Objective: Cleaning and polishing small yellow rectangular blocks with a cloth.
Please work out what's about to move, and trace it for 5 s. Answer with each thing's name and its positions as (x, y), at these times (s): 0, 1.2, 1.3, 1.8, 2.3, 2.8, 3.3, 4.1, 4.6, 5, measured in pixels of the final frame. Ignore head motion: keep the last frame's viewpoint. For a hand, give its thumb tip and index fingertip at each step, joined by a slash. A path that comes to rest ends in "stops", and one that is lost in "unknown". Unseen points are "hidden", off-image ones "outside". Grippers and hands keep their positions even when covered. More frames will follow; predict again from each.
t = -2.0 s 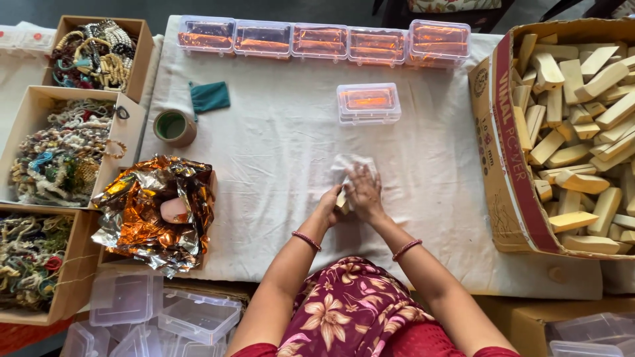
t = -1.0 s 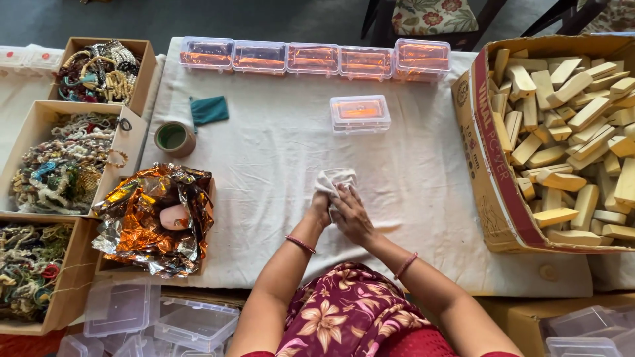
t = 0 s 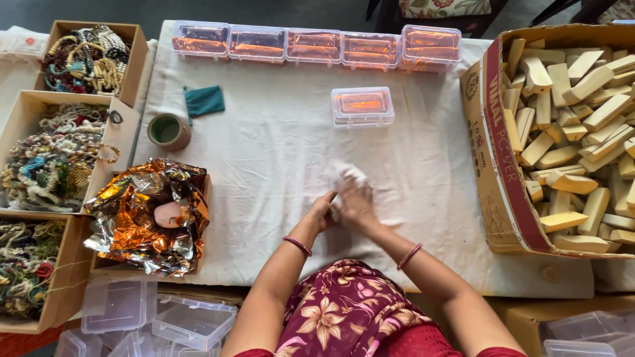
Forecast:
small yellow wooden block: (335, 204) (353, 200) (356, 205) (356, 201) (343, 200) (339, 200) (346, 191) (342, 188) (348, 194) (350, 194)
white polishing cloth: (348, 181) (360, 171) (356, 181) (358, 183) (346, 190) (343, 180) (336, 188) (339, 194) (338, 189) (337, 187)
left hand: (336, 189)/(342, 198) (351, 186)/(360, 182) (358, 191)/(365, 193) (356, 190)/(362, 183) (339, 182)/(352, 182) (334, 184)/(348, 188) (329, 187)/(346, 190) (336, 176)/(349, 178) (334, 183)/(351, 184) (342, 200)/(345, 182)
right hand: (336, 199)/(343, 176) (361, 180)/(362, 172) (364, 177)/(364, 171) (368, 171)/(363, 173) (355, 177)/(352, 173) (336, 182)/(339, 170) (326, 200)/(327, 181) (336, 200)/(337, 186) (328, 203)/(325, 183) (331, 202)/(331, 181)

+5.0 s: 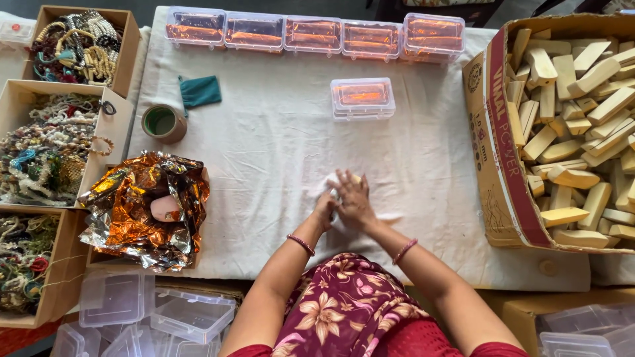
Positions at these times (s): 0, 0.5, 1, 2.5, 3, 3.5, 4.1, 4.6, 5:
small yellow wooden block: (347, 192) (344, 198) (343, 198) (341, 180) (361, 199) (351, 200) (349, 192) (358, 202) (348, 196)
white polishing cloth: (334, 185) (340, 180) (344, 175) (339, 178) (362, 183) (352, 168) (371, 169) (365, 170) (350, 178)
left hand: (339, 199)/(342, 180) (336, 186)/(351, 186) (335, 184)/(350, 182) (332, 173)/(347, 171) (359, 190)/(364, 187) (350, 182)/(362, 185) (344, 175)/(356, 172) (357, 189)/(365, 178) (345, 185)/(358, 183)
right hand: (327, 201)/(328, 179) (332, 209)/(333, 189) (329, 202)/(330, 179) (337, 210)/(335, 196) (380, 165)/(367, 170) (347, 187)/(350, 162) (385, 161)/(380, 162) (382, 158)/(379, 156) (349, 192)/(347, 180)

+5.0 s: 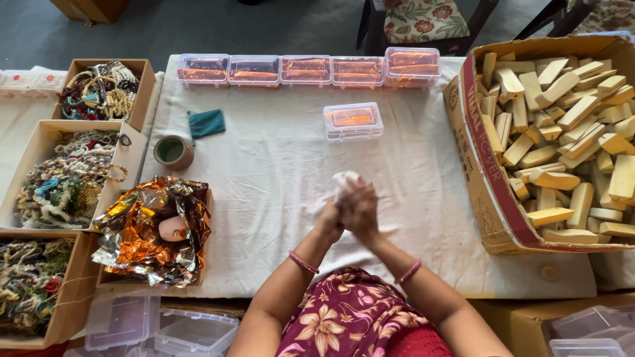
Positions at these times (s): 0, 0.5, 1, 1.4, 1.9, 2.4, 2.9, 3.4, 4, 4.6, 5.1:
small yellow wooden block: (346, 205) (357, 201) (350, 201) (344, 203) (352, 194) (351, 192) (349, 195) (347, 192) (342, 206) (341, 221) (342, 221)
white polishing cloth: (344, 184) (368, 184) (352, 168) (347, 176) (358, 187) (361, 193) (351, 190) (333, 191) (337, 206) (346, 206) (340, 204)
left hand: (343, 195)/(355, 192) (351, 187)/(353, 197) (344, 186)/(353, 178) (338, 185)/(349, 179) (361, 200)/(356, 182) (361, 199)/(357, 180) (353, 198)/(352, 185) (333, 185)/(349, 190) (331, 196)/(347, 195) (336, 201)/(347, 206) (339, 202)/(346, 204)
right hand: (345, 198)/(342, 186) (357, 181)/(362, 182) (351, 178)/(353, 167) (346, 197)/(344, 184) (363, 180)/(357, 175) (364, 180)/(359, 181) (356, 184)/(352, 176) (334, 212)/(332, 196) (330, 210)/(330, 200) (338, 209)/(336, 198) (340, 209)/(340, 195)

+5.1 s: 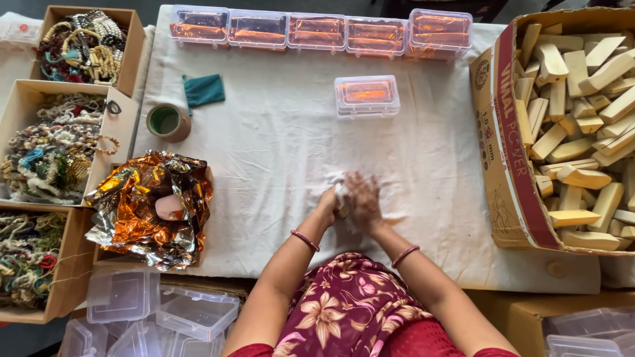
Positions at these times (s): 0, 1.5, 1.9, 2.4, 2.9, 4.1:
small yellow wooden block: (343, 201) (345, 198) (350, 189) stops
white polishing cloth: (343, 187) (339, 189) (331, 181) (335, 183) (339, 183) (344, 190)
left hand: (341, 181)/(348, 184) (339, 183)/(352, 184) (340, 180)/(357, 189) (324, 173)/(355, 185) (328, 174)/(350, 184) (339, 205)/(332, 174)
right hand: (343, 193)/(343, 178) (339, 203)/(341, 188) (337, 206)/(332, 191) (336, 207)/(335, 194) (342, 207)/(339, 191) (350, 200)/(338, 193)

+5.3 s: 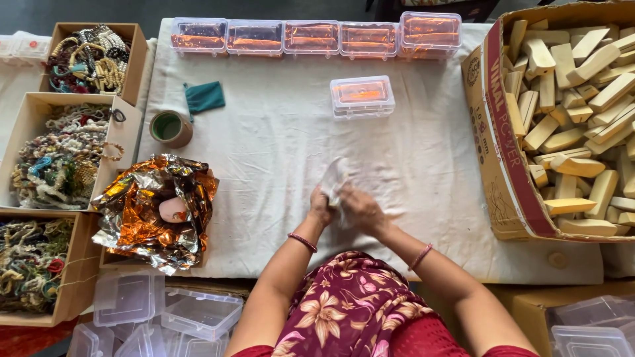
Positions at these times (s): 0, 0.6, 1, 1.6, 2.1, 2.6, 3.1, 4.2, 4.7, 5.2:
small yellow wooden block: (336, 197) (336, 195) (336, 195) (338, 185) (337, 195) (342, 187) (338, 190) (336, 191) (337, 192) (344, 186)
white polishing cloth: (335, 180) (344, 164) (345, 166) (338, 200) (348, 184) (335, 187) (352, 178) (356, 182) (359, 182) (344, 190)
left hand: (331, 178)/(338, 171) (331, 180)/(337, 174) (332, 180)/(338, 175) (330, 178)/(339, 169) (329, 177)/(341, 176) (312, 171)/(344, 173) (330, 169)/(345, 175) (343, 205)/(315, 171) (334, 204)/(320, 172) (330, 198)/(320, 171)
right hand: (345, 195)/(342, 183) (347, 184)/(342, 172) (346, 182)/(341, 168) (343, 189)/(339, 190) (348, 182)/(343, 172) (335, 201)/(329, 192) (348, 189)/(344, 178) (338, 190)/(339, 184) (352, 186)/(341, 176) (336, 195)/(327, 189)

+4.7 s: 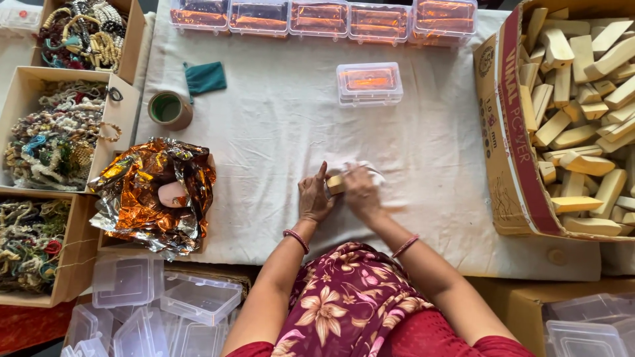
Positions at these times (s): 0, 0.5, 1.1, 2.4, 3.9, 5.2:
small yellow wooden block: (339, 183) (347, 177) (344, 182) (340, 182) (364, 175) (358, 185)
white polishing cloth: (362, 175) (347, 182) (370, 174) (362, 183) (374, 186) (371, 158)
left hand: (336, 195)/(323, 162) (332, 189)/(322, 161) (337, 196)/(332, 161) (334, 194)/(334, 174) (363, 186)/(360, 166) (360, 177)/(367, 168)
right hand: (355, 178)/(344, 168) (339, 187)/(329, 180) (360, 179)/(349, 174) (340, 186)/(340, 179) (369, 174)/(370, 171) (371, 156)/(367, 151)

